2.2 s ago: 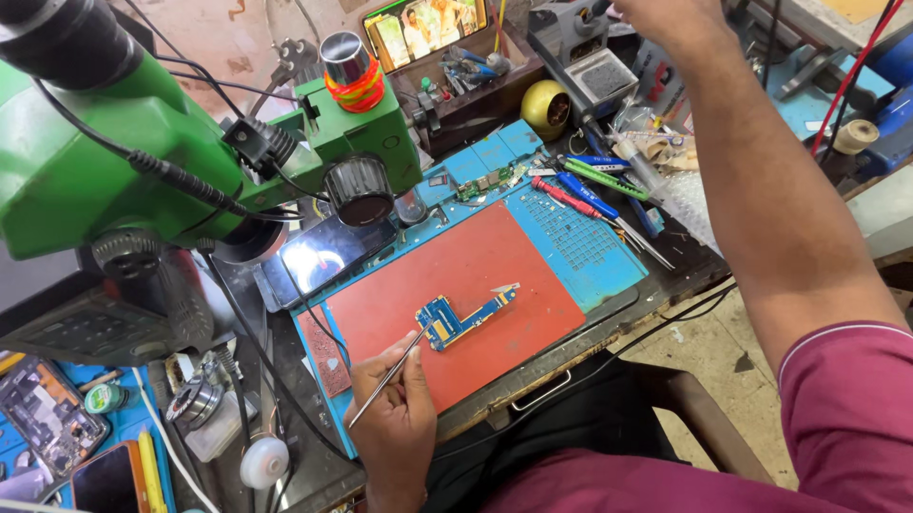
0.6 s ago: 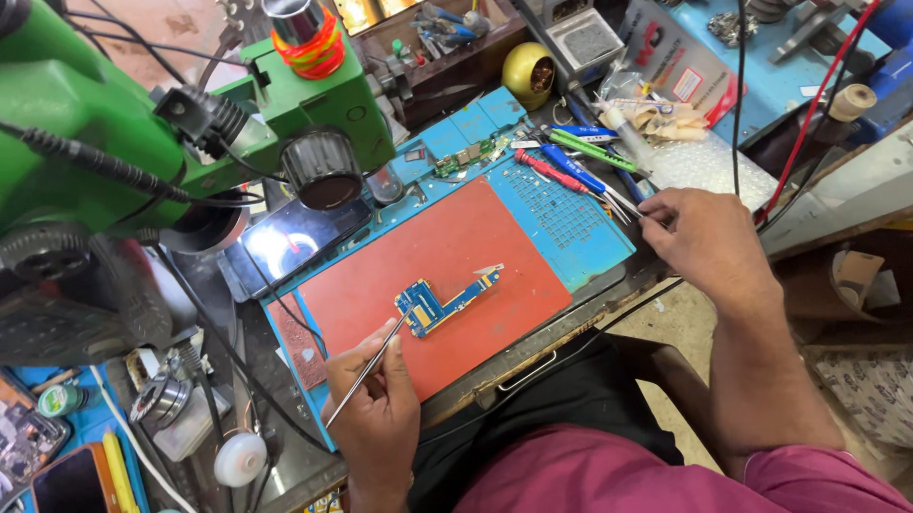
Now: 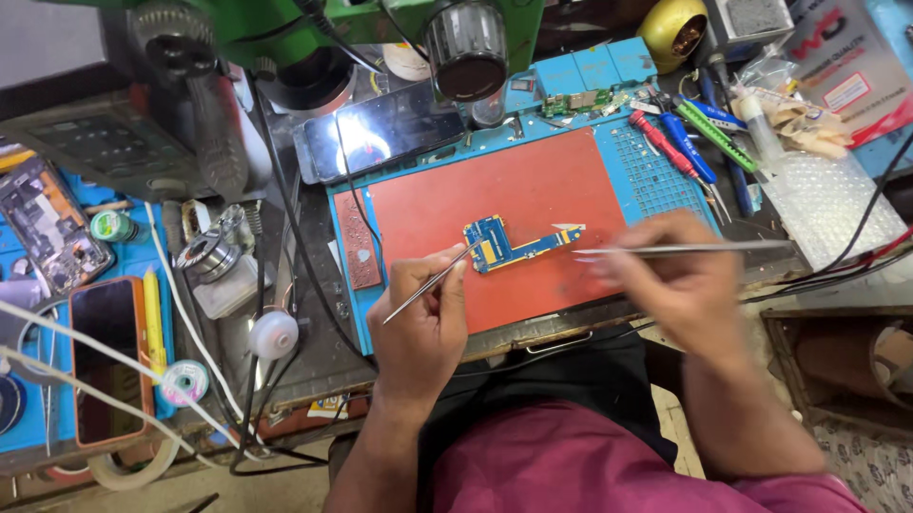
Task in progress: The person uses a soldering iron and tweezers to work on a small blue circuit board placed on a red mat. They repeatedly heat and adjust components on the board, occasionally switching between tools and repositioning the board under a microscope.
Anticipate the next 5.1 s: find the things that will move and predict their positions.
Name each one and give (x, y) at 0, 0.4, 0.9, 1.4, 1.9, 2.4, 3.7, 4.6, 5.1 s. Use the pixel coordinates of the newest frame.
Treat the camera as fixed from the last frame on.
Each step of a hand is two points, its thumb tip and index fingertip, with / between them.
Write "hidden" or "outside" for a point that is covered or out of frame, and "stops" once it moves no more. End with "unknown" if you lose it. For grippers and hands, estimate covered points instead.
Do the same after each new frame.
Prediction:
metal tweezers: (428, 285) (427, 279) (426, 281) (425, 285) (424, 274) (414, 275) stops
metal tweezers: (682, 248) (569, 231) (566, 239) (556, 247) (549, 251) (544, 257) (544, 257) (545, 261) (542, 266)
right hand: (622, 257)/(634, 242) (519, 237)/(527, 222) (514, 243)/(520, 228) (509, 253)/(515, 237) (508, 254)/(514, 240) (507, 260)/(513, 246) (505, 256)/(509, 243) (505, 259)/(508, 245) (504, 263)/(506, 249)

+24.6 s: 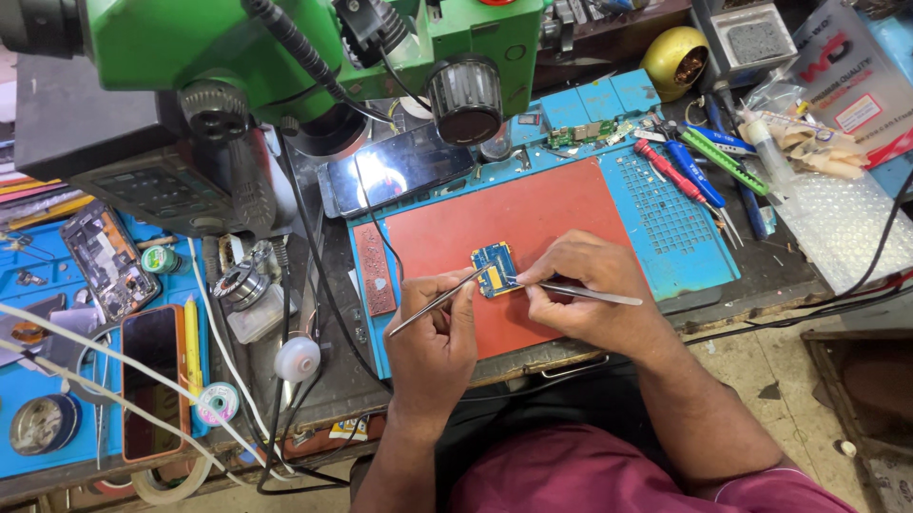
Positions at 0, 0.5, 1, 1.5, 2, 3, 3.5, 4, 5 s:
metal tweezers: (579, 291) (581, 291) (580, 292) (580, 291) (581, 291) (573, 290) (593, 275) (594, 274) (616, 278)
right hand: (534, 293)/(530, 280) (534, 295)/(529, 281) (533, 294)/(529, 280) (534, 294)/(529, 281) (535, 295)/(530, 281) (531, 297)/(523, 283) (540, 274)/(540, 258) (546, 278)/(547, 263) (561, 283)/(569, 272)

